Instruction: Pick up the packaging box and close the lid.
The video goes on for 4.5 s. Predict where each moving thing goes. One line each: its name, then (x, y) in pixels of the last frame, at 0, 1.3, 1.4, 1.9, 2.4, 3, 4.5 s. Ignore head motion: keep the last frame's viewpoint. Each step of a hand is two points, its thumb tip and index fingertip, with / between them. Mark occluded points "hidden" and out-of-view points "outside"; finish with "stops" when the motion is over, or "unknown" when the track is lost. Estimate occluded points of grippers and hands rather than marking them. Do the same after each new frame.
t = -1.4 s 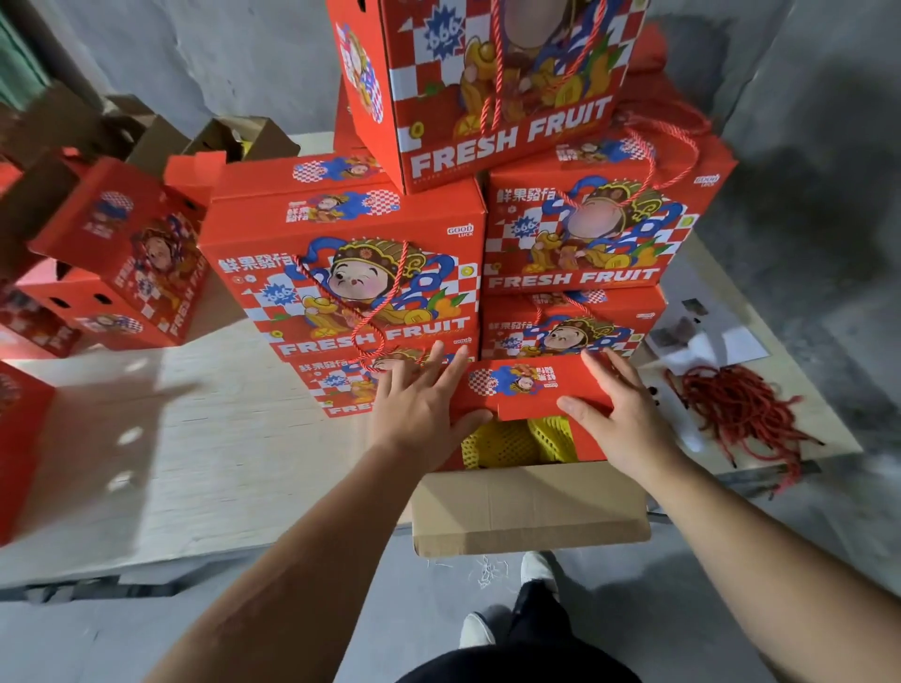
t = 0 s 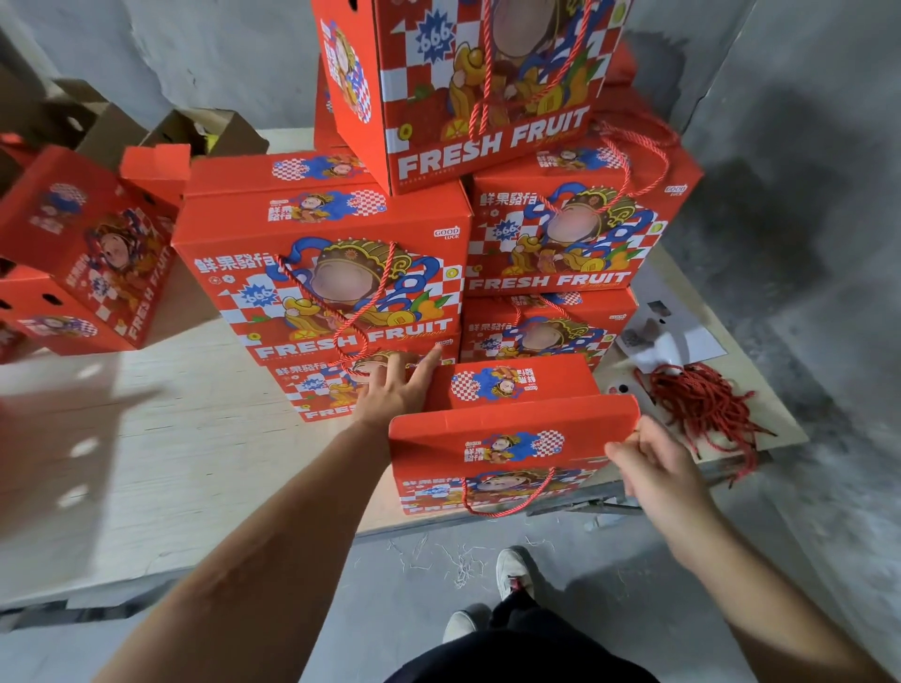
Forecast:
left hand: (447, 403)/(435, 341) (494, 488)/(472, 403) (495, 488)/(465, 411) (508, 474)/(466, 386) (498, 477)/(464, 411) (480, 465)/(454, 420) (494, 486)/(468, 420)
right hand: (613, 452)/(636, 467) (526, 486)/(550, 401) (526, 491)/(551, 409) (516, 481)/(535, 366) (529, 490)/(556, 403) (532, 496)/(560, 423) (540, 399)/(521, 359)

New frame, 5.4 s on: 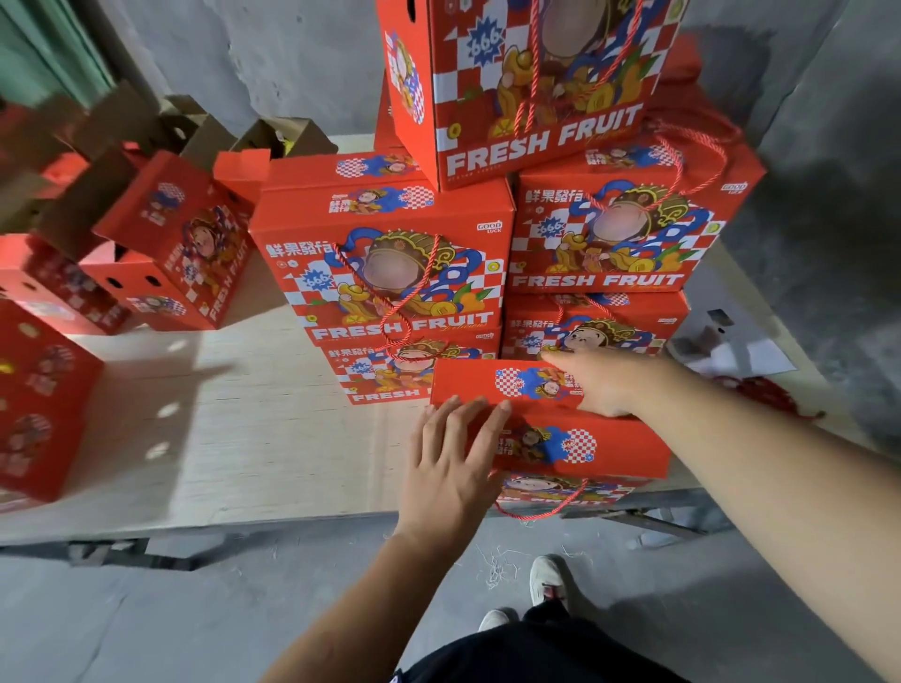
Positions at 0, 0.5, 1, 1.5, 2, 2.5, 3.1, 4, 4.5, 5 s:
red fruit gift box with rope handles: (542, 439) (540, 435) (543, 432) (539, 432) (538, 433) (542, 430) (542, 429) (541, 430) (547, 438) (562, 438)
left hand: (504, 472)/(496, 401) (513, 486)/(505, 408) (504, 383)/(492, 347) (508, 375)/(481, 362) (519, 386)/(496, 344) (519, 391)/(493, 350) (517, 394)/(494, 348) (545, 436)/(510, 393) (551, 400)/(527, 350) (530, 400)/(511, 363)
right hand: (572, 405)/(539, 347) (566, 385)/(585, 343) (568, 390)/(578, 351) (534, 465)/(563, 397) (545, 484)/(574, 410) (559, 417)/(573, 346) (548, 408)/(547, 346) (548, 467)/(592, 414) (558, 488)/(581, 426) (550, 484)/(579, 382)

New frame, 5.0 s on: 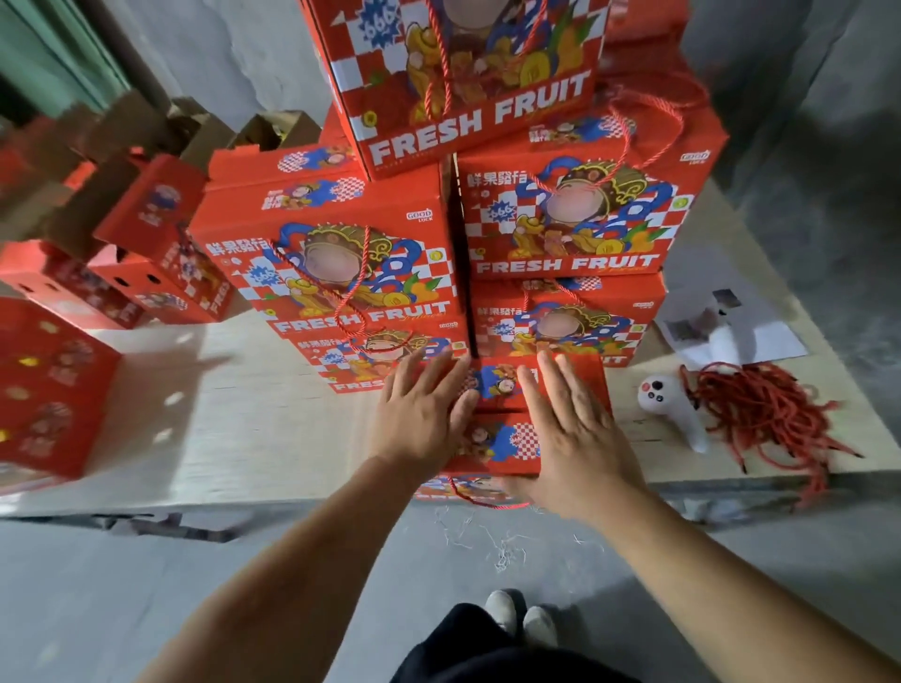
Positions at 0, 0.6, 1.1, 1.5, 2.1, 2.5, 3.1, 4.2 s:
red fruit gift box with rope handles: (510, 430) (494, 426) (502, 431) (501, 422) (496, 415) (483, 419) (478, 413) (494, 248)
left hand: (476, 391)/(466, 353) (467, 438)/(417, 385) (427, 424)/(429, 442) (499, 441)/(511, 449) (428, 331)/(448, 375) (451, 343)/(428, 364) (535, 278)/(502, 326) (329, 370)/(298, 351)
right hand: (491, 477)/(531, 373) (533, 442)/(555, 377) (576, 416)/(622, 392) (523, 456)/(510, 459) (480, 423)/(499, 440) (498, 395)/(525, 417) (497, 350)/(487, 314) unknown

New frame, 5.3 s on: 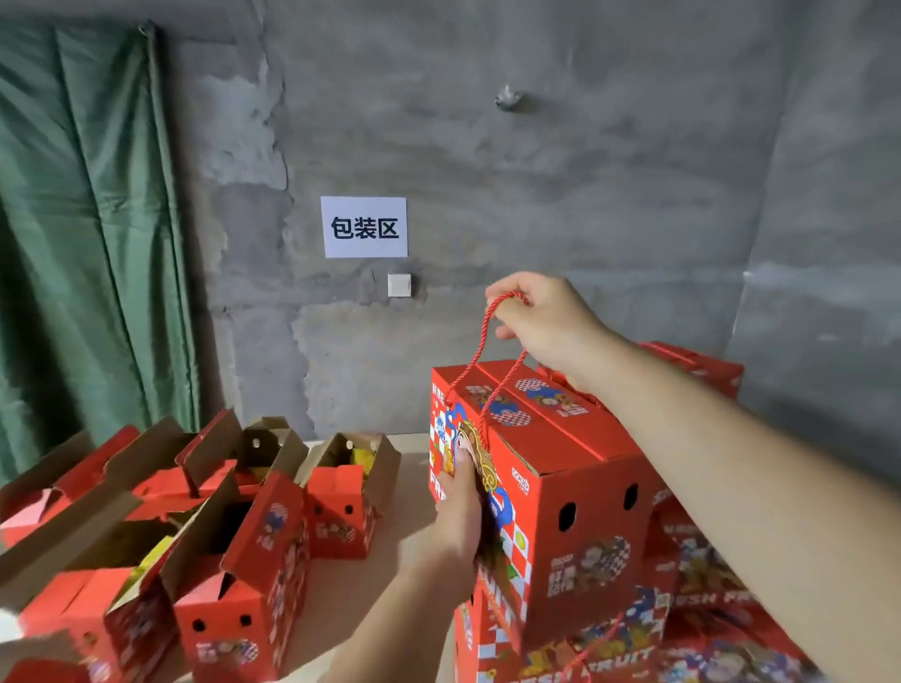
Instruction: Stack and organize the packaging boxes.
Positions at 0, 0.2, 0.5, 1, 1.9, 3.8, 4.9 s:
red fruit gift box with rope handles: (542, 493) (545, 496) (538, 494) (557, 508) stops
red fruit gift box with rope handles: (239, 584) (239, 584) (239, 584) (239, 584) (250, 565) outside outside
left hand: (465, 440)/(487, 469) (472, 437)/(466, 424) (475, 452)/(500, 432) (284, 540)/(306, 514) (196, 657)/(211, 585) outside outside
right hand: (502, 303)/(484, 300) (479, 360)/(474, 346) (476, 447)/(489, 366) (305, 563)/(284, 489) (237, 635)/(226, 564) outside outside

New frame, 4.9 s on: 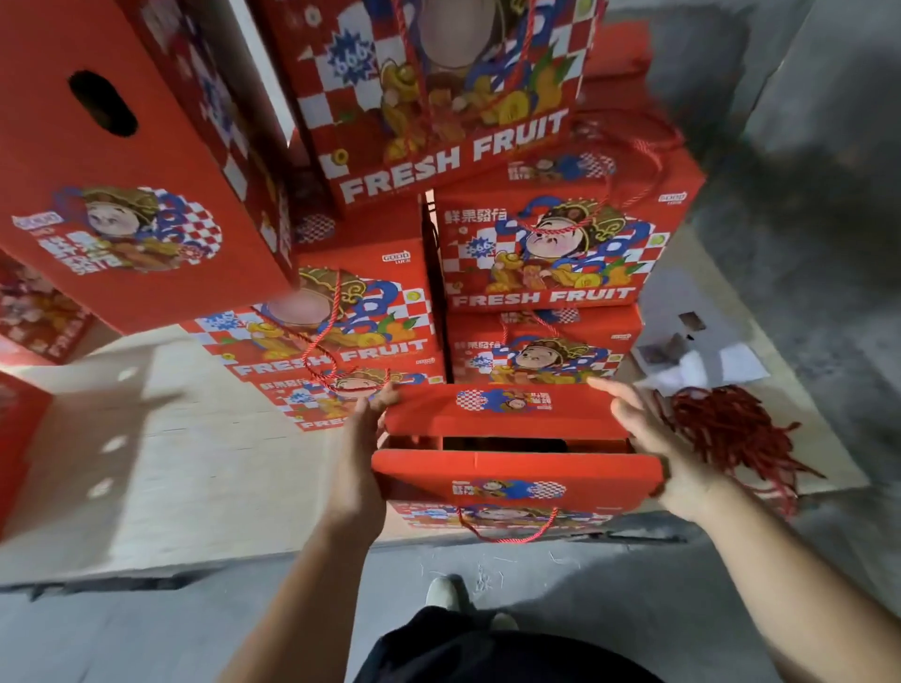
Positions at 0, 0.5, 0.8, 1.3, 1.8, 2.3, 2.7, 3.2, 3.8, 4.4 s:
left hand: (370, 397)/(409, 394) (370, 414)/(417, 412) (414, 413)/(404, 403) (494, 509)/(447, 418) (484, 525)/(454, 437) (495, 511)/(471, 398) (495, 506)/(469, 424) (500, 514)/(468, 429) (506, 510)/(467, 434) (509, 507)/(459, 421)
right hand: (587, 417)/(584, 401) (677, 449)/(659, 413) (538, 524)/(561, 431) (526, 514)/(556, 393) (534, 527)/(551, 414) (513, 505)/(548, 391) (554, 447)/(554, 389) (537, 430)/(516, 375) (538, 422)/(498, 369) (535, 442)/(541, 383)

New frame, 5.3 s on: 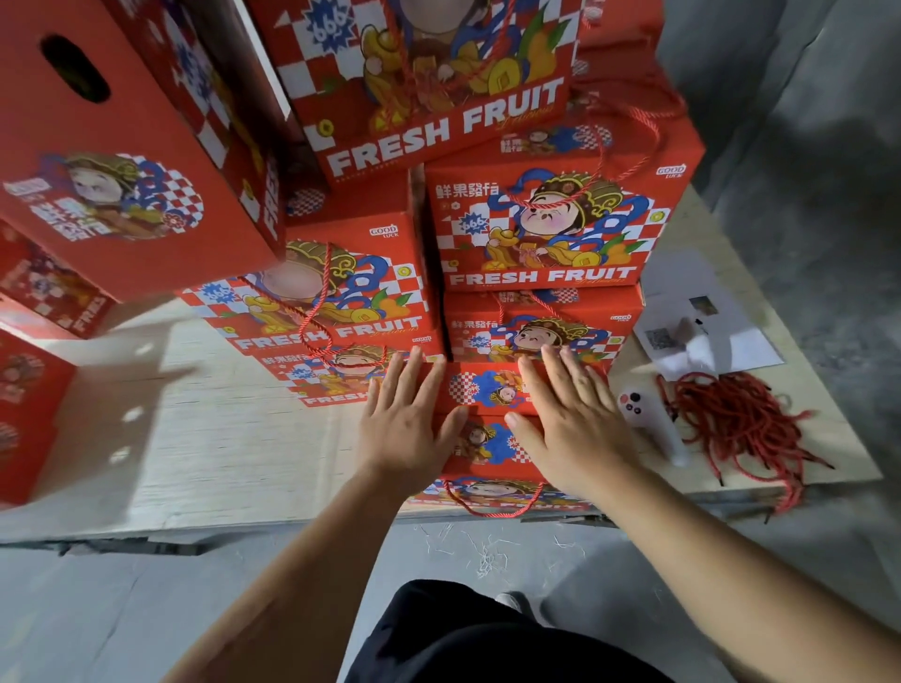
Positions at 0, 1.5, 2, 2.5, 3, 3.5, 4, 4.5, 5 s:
red fruit gift box with rope handles: (500, 437) (497, 522) (522, 470) (519, 402) (528, 389) (537, 388) (519, 412) (303, 467) (132, 419)
left hand: (463, 403)/(437, 350) (556, 369)/(537, 375) (478, 386)/(479, 364) (461, 378)/(438, 351) (468, 432)/(444, 384) (429, 424)/(424, 390) (418, 417)/(436, 416) (202, 468)/(217, 472) (47, 386)/(84, 387)
right hand: (512, 412)/(529, 357) (529, 326)/(474, 337) (579, 276)/(577, 317) (534, 204)/(484, 214) (574, 385)/(611, 342) (476, 406)/(504, 345) (570, 388)/(627, 366) (371, 441)/(418, 415) (113, 489)/(193, 405)

